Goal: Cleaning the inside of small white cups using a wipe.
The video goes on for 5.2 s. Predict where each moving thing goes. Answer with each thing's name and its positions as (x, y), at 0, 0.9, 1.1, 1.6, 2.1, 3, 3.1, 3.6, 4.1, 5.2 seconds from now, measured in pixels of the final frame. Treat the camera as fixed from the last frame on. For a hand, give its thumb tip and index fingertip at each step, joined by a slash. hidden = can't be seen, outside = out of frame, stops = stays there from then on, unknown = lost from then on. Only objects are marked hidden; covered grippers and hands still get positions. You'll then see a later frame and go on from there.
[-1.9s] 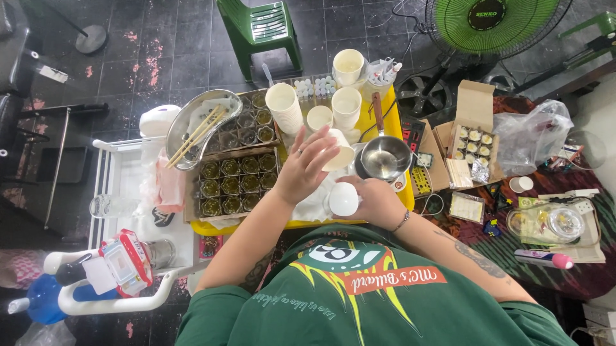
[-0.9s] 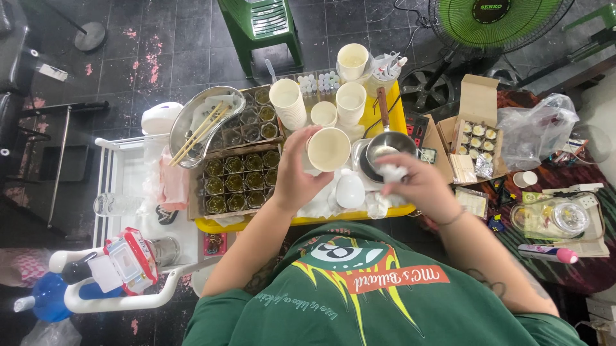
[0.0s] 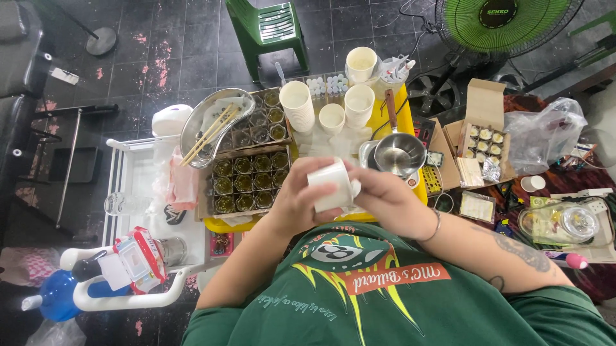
small white paper cup: (330, 185) (330, 178) (325, 183) (343, 193) (332, 182) (326, 184) (333, 192) (332, 179) (343, 174) (342, 202)
white wipe: (354, 188) (354, 197) (351, 201) (353, 204) (356, 206) (350, 221) (351, 227) (365, 191) (371, 197) (348, 233)
left hand: (342, 207)/(328, 181) (326, 191)/(323, 158) (333, 212)/(325, 172) (327, 165)/(351, 176) (331, 203)/(328, 165) (313, 178)/(323, 157) (307, 174)/(334, 170) (343, 203)/(313, 160) (333, 210)/(321, 160) (319, 161)/(348, 170)
right hand: (352, 198)/(339, 187) (350, 211)/(334, 190) (344, 224)/(326, 184) (369, 210)/(349, 205) (341, 219)/(326, 199) (354, 219)/(331, 210) (353, 219)/(331, 213) (351, 201)/(338, 180) (351, 203)/(351, 185) (353, 225)/(333, 217)

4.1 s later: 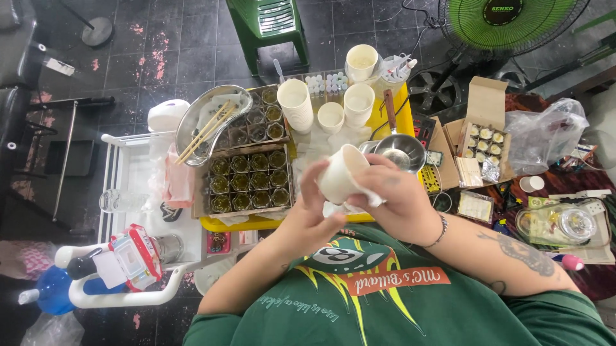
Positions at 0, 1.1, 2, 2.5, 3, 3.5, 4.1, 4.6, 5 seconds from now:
small white paper cup: (343, 174) (341, 201) (343, 197) (366, 211) (347, 186) (358, 189) (357, 189) (364, 193) (370, 199)
white wipe: (371, 197) (347, 232) (362, 227) (393, 198) (374, 188) (356, 162) (355, 164) (379, 183) (380, 193)
left hand: (332, 210)/(321, 160) (319, 160)/(348, 169) (330, 163)/(369, 191) (352, 222)/(346, 186) (356, 212)/(340, 208) (360, 211)/(357, 200) (350, 206)/(354, 191) (370, 237)/(367, 196) (372, 236)/(369, 213)
right hand: (350, 203)/(351, 185) (352, 225)/(332, 217) (359, 216)/(350, 211) (381, 199)/(381, 204) (384, 196)/(373, 183) (374, 196)/(360, 163) (357, 205)/(353, 178) (366, 193)/(359, 174) (373, 200)/(359, 176)

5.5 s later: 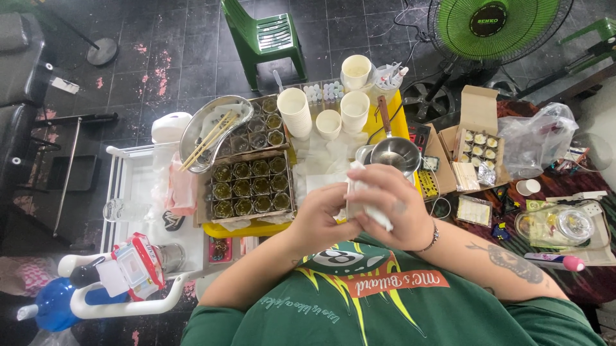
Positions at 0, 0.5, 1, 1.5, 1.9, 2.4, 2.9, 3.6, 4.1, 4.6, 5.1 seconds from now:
small white paper cup: (360, 198) (371, 200) (365, 206) (374, 195) (357, 183) (331, 127) (327, 122) (334, 120) stops
small white paper cup: (354, 106) (354, 106) (354, 106) (354, 106) (354, 106) (354, 106) (354, 106) (361, 101) (359, 87) (368, 142) (371, 169)
white wipe: (373, 210) (373, 176) (370, 228) (385, 167) (378, 216) (409, 166) (445, 187) (444, 187) (447, 185) (377, 160) (390, 148)
left hand: (363, 224)/(363, 210) (355, 228)/(369, 219) (357, 227)/(360, 213) (355, 220)/(359, 214) (357, 205)/(363, 189) (335, 151)/(329, 151) (330, 138)/(333, 134) (353, 122)/(362, 113) (360, 106)/(356, 101) (367, 163)/(369, 157) (356, 191)/(360, 183)
right hand: (359, 213)/(351, 193) (372, 185)/(349, 176) (357, 225)/(343, 194) (387, 167)/(352, 164) (385, 208)/(375, 184) (424, 164)/(402, 150) (463, 182)/(436, 171) (460, 180)/(434, 169) (461, 180)/(438, 168) (379, 162)/(375, 132) (389, 157)/(365, 152)

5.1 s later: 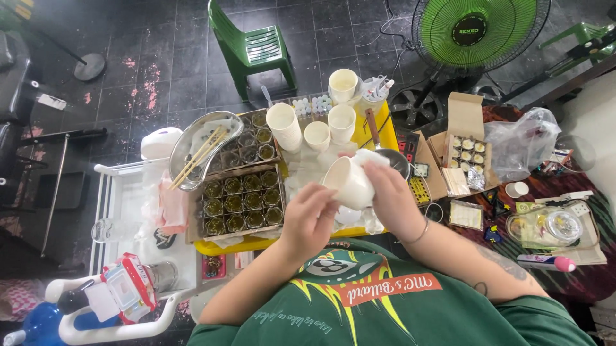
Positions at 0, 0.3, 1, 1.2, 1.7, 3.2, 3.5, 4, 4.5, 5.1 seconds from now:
small white paper cup: (348, 183) (341, 193) (304, 174) (317, 166) (334, 162) (326, 186) (317, 189) (314, 213) (311, 184) (315, 203)
white wipe: (371, 160) (347, 216) (391, 191) (377, 198) (368, 195) (339, 175) (327, 206) (328, 205) (329, 203) (333, 226)
left hand: (338, 203)/(342, 195) (333, 192)/(341, 190) (312, 185)/(294, 177) (321, 180)/(312, 170) (336, 176)/(334, 167) (331, 200)/(333, 169) (327, 204)/(326, 177) (330, 240)/(313, 181) (322, 192)/(327, 190) (326, 227)/(316, 168)
right hand: (369, 168)/(347, 163) (345, 211)/(330, 196) (360, 236)/(372, 197) (343, 235)/(350, 189) (334, 226)/(339, 188) (345, 192)/(338, 190) (337, 211)/(328, 204) (337, 248)/(327, 229) (322, 217)/(309, 201) (344, 225)/(329, 208)

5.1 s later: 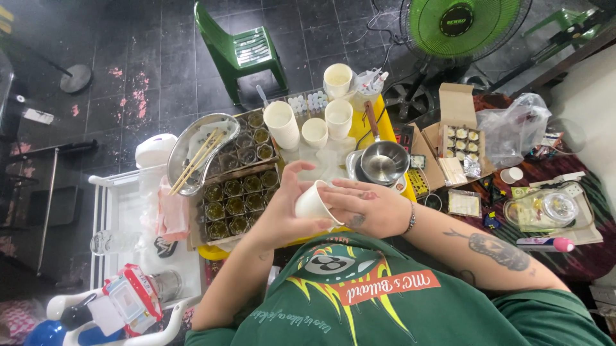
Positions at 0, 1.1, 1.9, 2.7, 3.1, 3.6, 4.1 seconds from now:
small white paper cup: (315, 203) (321, 220) (344, 224) (335, 211) (348, 225) (324, 196) (324, 195)
white wipe: (334, 225) hidden (374, 194) (366, 187) (338, 180) (354, 213) (348, 177)
left hand: (328, 226)/(314, 167) (319, 216)/(333, 184) (322, 208)/(335, 223) (282, 178)/(318, 205) (324, 227)/(332, 220) (305, 192)/(312, 205) (326, 226)/(318, 216)
right hand: (345, 223)/(330, 207) (352, 231)/(335, 230) (358, 198)/(345, 202) (350, 193)/(347, 206) (356, 181)/(365, 206) (334, 201)/(327, 182) (335, 205)/(315, 173)

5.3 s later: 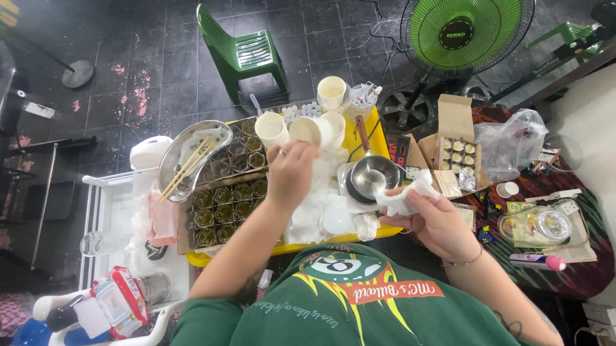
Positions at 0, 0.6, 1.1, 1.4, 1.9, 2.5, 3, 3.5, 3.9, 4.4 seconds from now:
small white paper cup: (332, 126) (332, 126) (335, 123) (333, 120) (333, 125) (329, 189) (343, 213) (341, 211) (333, 219) (320, 178)
white wipe: (406, 196) (407, 205) (413, 207) (413, 209) (421, 189) (356, 198) (377, 169) (379, 209) (392, 183) (363, 217)
left hand: (311, 158)/(319, 153) (323, 152)/(317, 150) (325, 143)/(335, 137) (332, 138)/(335, 135) (332, 136)/(325, 133) (338, 201)/(339, 194) (350, 235)/(347, 217) (344, 225)/(340, 220) (342, 238)/(338, 239) (319, 188)/(320, 175)
right hand: (414, 192)/(394, 194) (412, 202)/(392, 203) (420, 204)/(400, 204) (420, 205)/(400, 206) (425, 190)/(410, 183) (345, 202)/(339, 163) (362, 180)/(346, 177) (353, 215)/(350, 180) (384, 178)/(370, 183) (331, 240)/(353, 207)

